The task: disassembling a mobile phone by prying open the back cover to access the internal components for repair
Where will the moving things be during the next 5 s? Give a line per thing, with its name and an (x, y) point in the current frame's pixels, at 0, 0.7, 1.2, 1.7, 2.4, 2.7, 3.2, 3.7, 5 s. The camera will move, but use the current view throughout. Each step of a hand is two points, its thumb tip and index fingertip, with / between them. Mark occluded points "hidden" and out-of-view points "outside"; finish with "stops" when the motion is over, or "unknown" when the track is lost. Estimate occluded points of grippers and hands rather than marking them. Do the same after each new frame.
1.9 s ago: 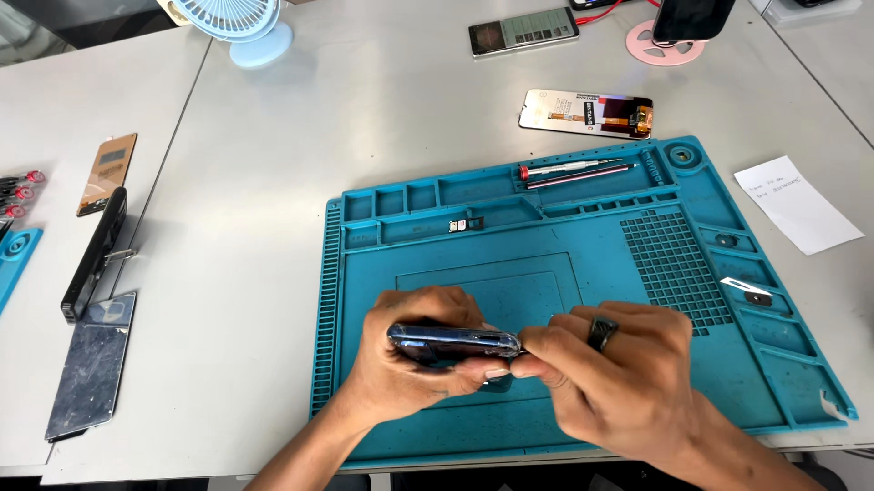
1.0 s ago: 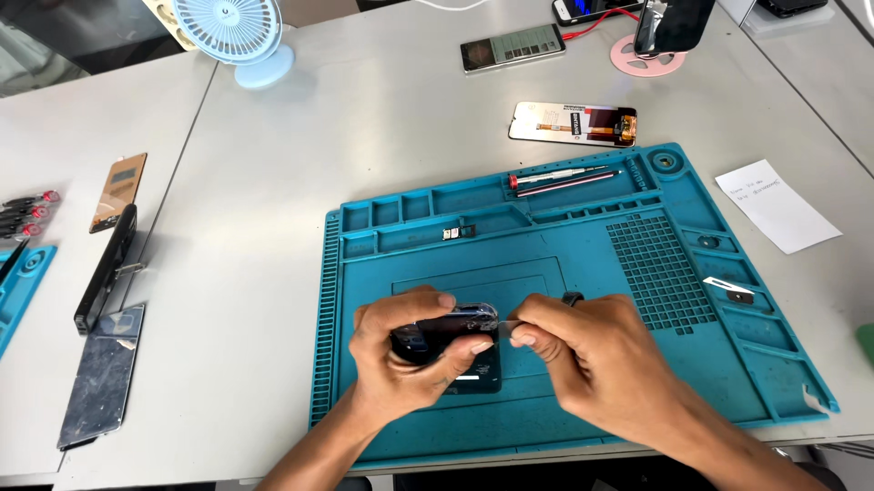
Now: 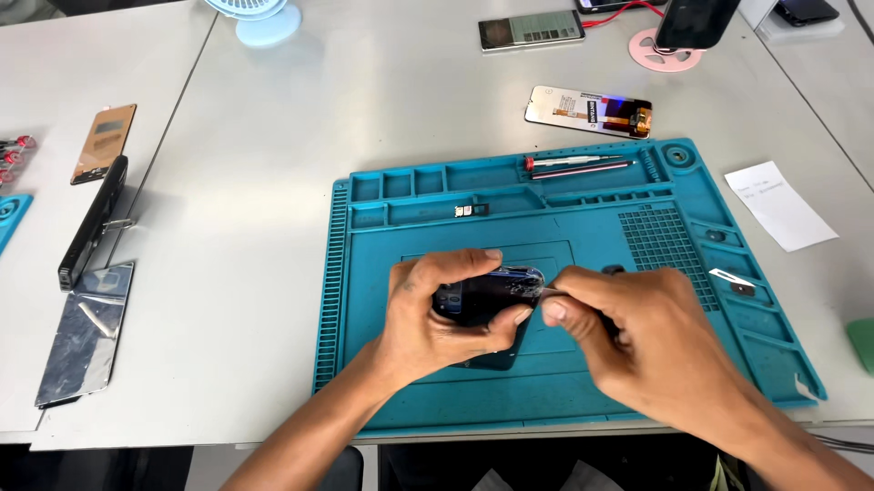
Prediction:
dark blue phone back cover: (485, 321) (484, 323) (483, 323) (472, 327) (469, 331) (472, 331) (488, 330) (483, 325) (474, 352)
thin metal pry tool: (546, 292) (535, 302) (526, 315) (526, 321) hidden hidden hidden (548, 305) (517, 352)
left hand: (521, 312)/(485, 257) (515, 310)/(482, 258) (508, 309)/(481, 251) (509, 313)/(438, 260) (502, 325)/(424, 280) (505, 326)/(427, 281) (509, 319)/(490, 311) (513, 327)/(491, 297) (517, 374)/(464, 328)
right hand: (546, 307)/(573, 328) (540, 289)/(562, 292) (539, 303)/(547, 298) (548, 298)/(548, 300) (556, 340)/(547, 323) (577, 319)/(564, 319) (556, 347)/(547, 327) (561, 318)/(570, 313) (526, 370)/(552, 385)

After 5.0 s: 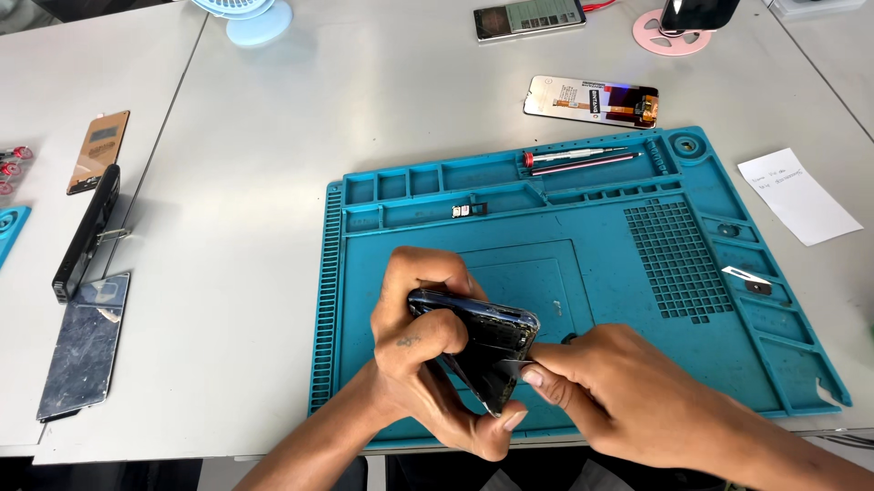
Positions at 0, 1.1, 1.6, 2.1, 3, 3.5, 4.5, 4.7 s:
smartphone body: (481, 326) (411, 297) (347, 342) (327, 346) (480, 320) (481, 338) (542, 273) (510, 269)
dark blue phone back cover: (467, 376) (396, 334) (356, 368) (341, 372) (506, 343) (502, 366) (541, 309) (500, 304)
thin metal pry tool: (519, 363) (513, 358) (466, 350) (443, 339) (580, 329) (567, 357) (621, 292) (581, 296)
left hand: (513, 402)/(456, 349) (421, 316)/(363, 290) (289, 346)/(281, 383) (306, 352)/(306, 369) (513, 339)/(490, 335) (486, 368)/(487, 376) (537, 325)/(520, 322) (508, 328)/(502, 295)
right hand: (528, 382)/(557, 397) (546, 377)/(535, 372) (522, 351)/(501, 363) (477, 346)/(468, 349) (589, 346)/(584, 332) (585, 363)/(589, 357) (640, 300)/(666, 306) (601, 302)/(626, 307)

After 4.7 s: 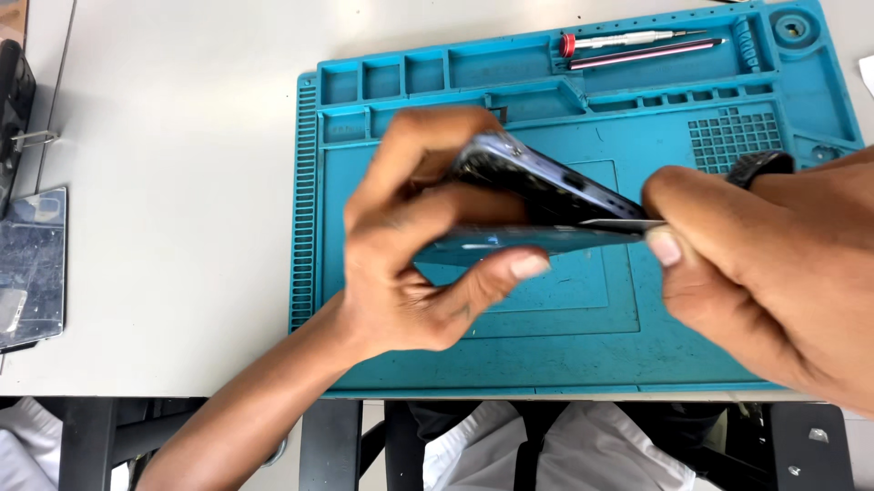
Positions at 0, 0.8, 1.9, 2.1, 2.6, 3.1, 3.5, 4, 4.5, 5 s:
smartphone body: (546, 184) (501, 99) (480, 132) (484, 122) (467, 127) (455, 130) (496, 123) (483, 143) (540, 127) (535, 262)
dark blue phone back cover: (526, 239) (449, 215) (431, 233) (442, 215) (429, 217) (410, 226) (454, 212) (451, 234) (471, 239) (467, 244)
thin metal pry tool: (628, 224) (562, 140) (534, 189) (541, 182) (523, 205) (508, 208) (516, 233) (506, 270) (633, 118) (636, 165)
left hand: (538, 278)/(527, 224) (457, 157)/(471, 143) (416, 193)/(435, 177) (452, 204)/(478, 160) (432, 184)/(467, 178) (412, 183)/(405, 216) (481, 233)/(480, 207) (472, 243)/(488, 213) (504, 250)/(512, 172) (526, 255)/(481, 248)
right hand: (657, 233)/(689, 242) (578, 153)/(612, 216) (540, 214)/(590, 240) (542, 206)/(598, 241) (540, 215)/(578, 251) (521, 213)/(556, 259) (517, 231)/(568, 282) (501, 251)/(534, 303) (608, 171)/(587, 100) (613, 211)/(581, 188)

